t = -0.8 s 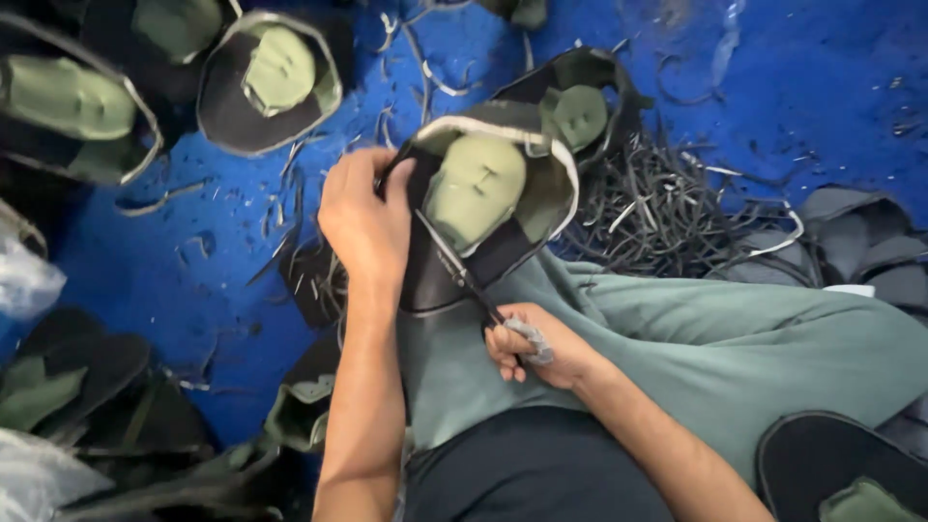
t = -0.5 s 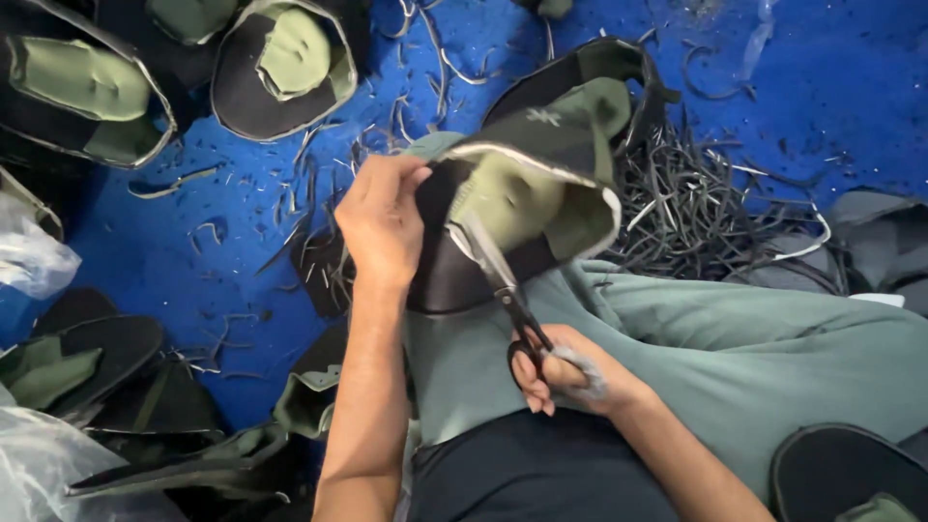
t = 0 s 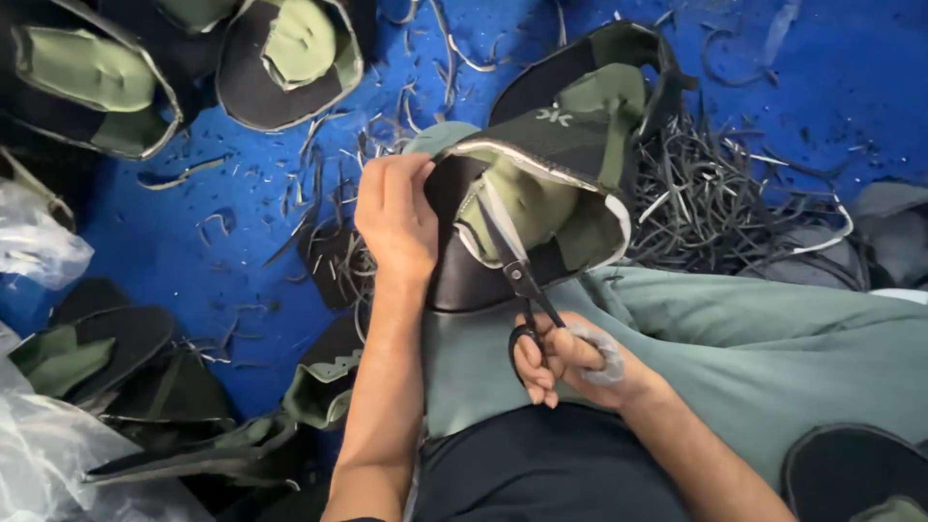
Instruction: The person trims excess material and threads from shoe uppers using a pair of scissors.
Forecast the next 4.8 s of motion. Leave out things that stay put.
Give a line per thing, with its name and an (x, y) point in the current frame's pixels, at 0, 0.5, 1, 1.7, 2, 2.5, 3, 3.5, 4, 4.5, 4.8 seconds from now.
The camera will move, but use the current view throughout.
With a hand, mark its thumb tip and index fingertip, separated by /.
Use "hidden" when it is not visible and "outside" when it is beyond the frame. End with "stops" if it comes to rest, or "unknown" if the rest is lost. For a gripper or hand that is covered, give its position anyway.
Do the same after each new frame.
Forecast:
black-handled scissors: (519, 276) (481, 237) (471, 253) (605, 196) (623, 180) (624, 186) (646, 182) (639, 173) (588, 209) (586, 197) (648, 180)
black and green shoe upper: (522, 215) (520, 201) (516, 201) (503, 210) (498, 212) (505, 209) (506, 209) (501, 224) (453, 197) (490, 208) (502, 203)
left hand: (422, 165)/(420, 159) (415, 162)/(410, 164) (368, 165)/(368, 174) (481, 207)/(457, 149) (458, 273)/(459, 251) (459, 267)/(463, 251) (432, 233)/(453, 216) (444, 240)/(429, 182) (406, 233)/(376, 179) (432, 232)/(409, 185) (466, 298)/(516, 260)
right hand: (566, 331)/(538, 357) (532, 290)/(514, 321) (540, 282)/(500, 334) (554, 254)/(569, 246) (557, 227)/(561, 211) (571, 222)/(573, 212) (568, 222)/(583, 209) (583, 218)/(584, 215) (569, 255)/(607, 241) (575, 236)/(608, 245) (593, 255)/(599, 253)

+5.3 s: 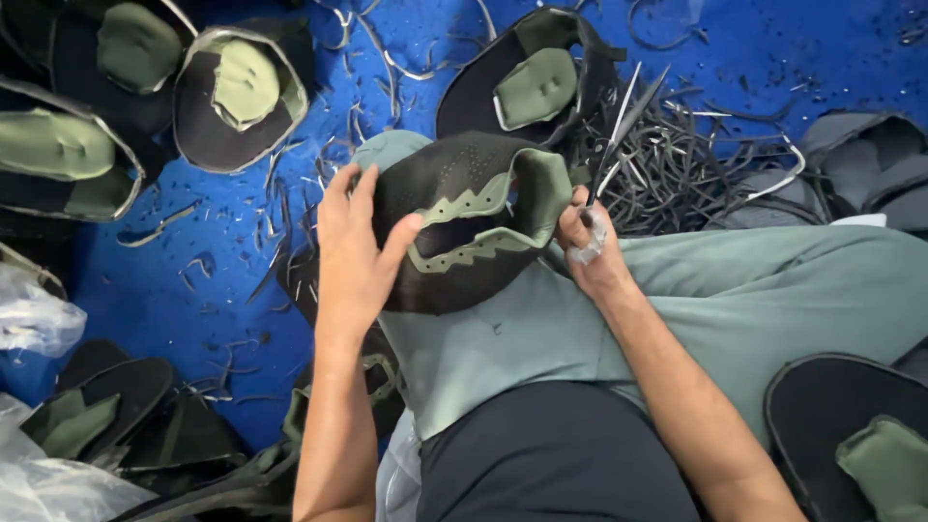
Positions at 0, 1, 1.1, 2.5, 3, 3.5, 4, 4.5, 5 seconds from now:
black-handled scissors: (605, 155) (664, 154) (662, 154) (532, 176) (535, 233) (481, 278) (507, 264) (480, 271) (477, 255)
black and green shoe upper: (525, 87) (525, 87) (525, 87) (435, 189) (431, 174) (432, 171) (439, 171) (436, 170) (431, 172)
right hand: (572, 213)/(567, 207) (625, 180)/(611, 196) (622, 180)/(608, 196) (502, 237)/(518, 225) (518, 306)/(528, 299) (545, 315)/(535, 344) (571, 307)/(542, 337) (544, 309)/(526, 340) (531, 299)/(519, 327)

